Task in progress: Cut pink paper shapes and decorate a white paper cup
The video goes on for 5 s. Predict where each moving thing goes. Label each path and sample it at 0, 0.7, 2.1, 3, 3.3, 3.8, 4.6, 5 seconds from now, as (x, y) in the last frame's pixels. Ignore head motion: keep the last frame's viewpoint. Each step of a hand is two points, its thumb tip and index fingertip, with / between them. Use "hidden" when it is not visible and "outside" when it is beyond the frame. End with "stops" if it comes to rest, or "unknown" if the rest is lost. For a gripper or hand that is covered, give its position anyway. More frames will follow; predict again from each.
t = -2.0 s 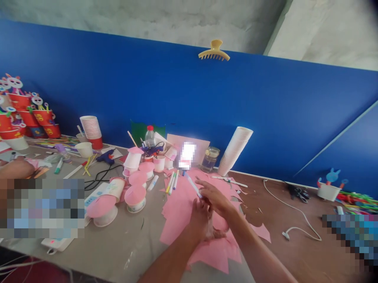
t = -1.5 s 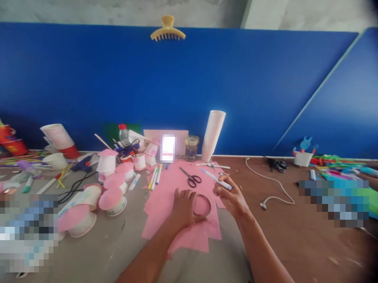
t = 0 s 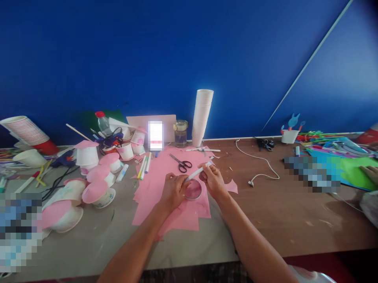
white marker pen: (198, 171) (199, 171) (222, 160) (216, 161) (214, 163) (209, 166) (209, 173) (219, 166)
left hand: (189, 180)/(190, 179) (190, 181)/(190, 185) (182, 178)/(185, 180) (196, 197)/(190, 181) stops
right hand: (204, 164)/(199, 168) (205, 164)/(201, 168) (230, 155)/(226, 160) (216, 161)/(218, 162) (213, 162)/(216, 164) (210, 164)/(211, 167) (209, 169)/(210, 171) (219, 163)/(222, 167)

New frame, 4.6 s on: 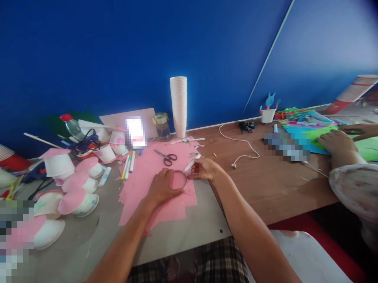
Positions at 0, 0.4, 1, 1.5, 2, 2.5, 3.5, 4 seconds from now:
white marker pen: (193, 163) (201, 155) (197, 155) (191, 155) (186, 159) (184, 160) (191, 164) (190, 175)
right hand: (192, 160)/(193, 161) (201, 151)/(203, 156) (197, 152)/(199, 156) (190, 154)/(191, 157) (186, 158)/(187, 160) (184, 159)/(184, 163) (191, 164)/(195, 171) (191, 174)/(194, 179)

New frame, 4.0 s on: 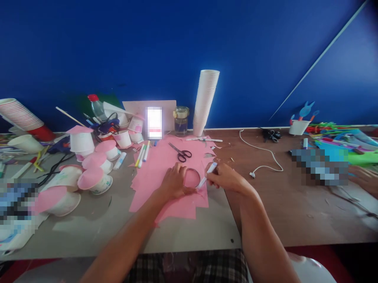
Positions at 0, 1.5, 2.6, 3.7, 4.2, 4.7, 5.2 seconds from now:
white marker pen: (207, 175) (212, 182) (197, 209) (226, 197) (225, 188) (215, 200) (235, 192)
left hand: (198, 191)/(189, 170) (199, 192)/(192, 173) (196, 193)/(196, 180) (196, 196)/(196, 181) (197, 196)/(195, 174) stops
right hand: (208, 175)/(210, 180) (217, 184)/(212, 182) (193, 208)/(184, 203) (221, 199)/(215, 193) (219, 187)/(214, 184) (212, 201)/(206, 195) (231, 194)/(226, 186)

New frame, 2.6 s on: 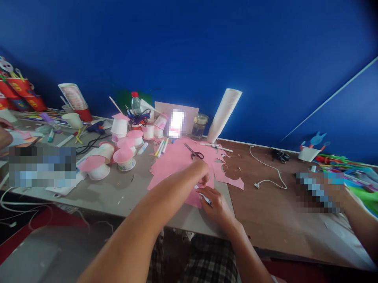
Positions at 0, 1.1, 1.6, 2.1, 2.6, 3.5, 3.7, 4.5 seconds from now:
white marker pen: (205, 198) (231, 194) (232, 186) (222, 194) (241, 190) (191, 157) (189, 158) (184, 156)
right hand: (202, 196)/(195, 192) (227, 195)/(222, 190) (227, 184)/(222, 182) (219, 194)/(214, 189) (237, 190)/(234, 184) (187, 157)/(191, 158) (186, 159)/(189, 160) (183, 167)/(184, 164)

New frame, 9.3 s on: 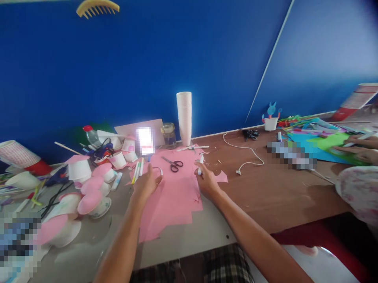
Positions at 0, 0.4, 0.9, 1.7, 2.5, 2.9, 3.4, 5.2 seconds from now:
white marker pen: (201, 164) (200, 168) (195, 172) (200, 167) (207, 162) (212, 158) (209, 158) (213, 142)
metal ring: (156, 174) (156, 177) (154, 178) (163, 182) (179, 189) (179, 189) (190, 189) (162, 178)
pink paper sheet with curved cutouts: (176, 187) (176, 187) (159, 187) (155, 185) (165, 194) (182, 188) (182, 184) (93, 188)
left hand: (160, 176)/(151, 165) (162, 176)/(162, 175) (168, 181)/(166, 177) (162, 177)/(162, 174) (159, 179)/(163, 175) (167, 181)/(170, 176) (188, 200)/(187, 198) (177, 213)/(194, 189)
right hand: (200, 175)/(194, 165) (198, 175)/(194, 166) (190, 177)/(189, 170) (196, 171)/(196, 165) (208, 164)/(207, 160) (219, 160)/(215, 157) (217, 160)/(213, 157) (192, 157)/(201, 147)

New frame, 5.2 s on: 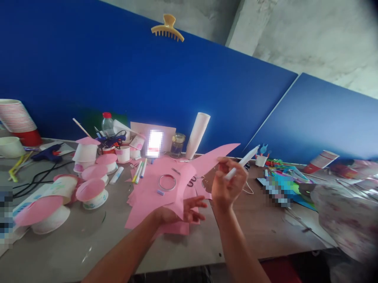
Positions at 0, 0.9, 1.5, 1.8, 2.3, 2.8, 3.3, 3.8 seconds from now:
white marker pen: (242, 163) (201, 175) (202, 174) (191, 177) (191, 177) (191, 179) (192, 182) (195, 182)
pink paper sheet with curved cutouts: (195, 171) (161, 165) (146, 162) (142, 162) (151, 168) (160, 173) stops
right hand: (219, 170)/(231, 163) (194, 183)/(194, 177) (195, 183)/(194, 180) (186, 189)/(184, 184) (187, 190)/(184, 183) (187, 190)/(185, 182) (188, 189)/(186, 180) (192, 186)/(189, 178)

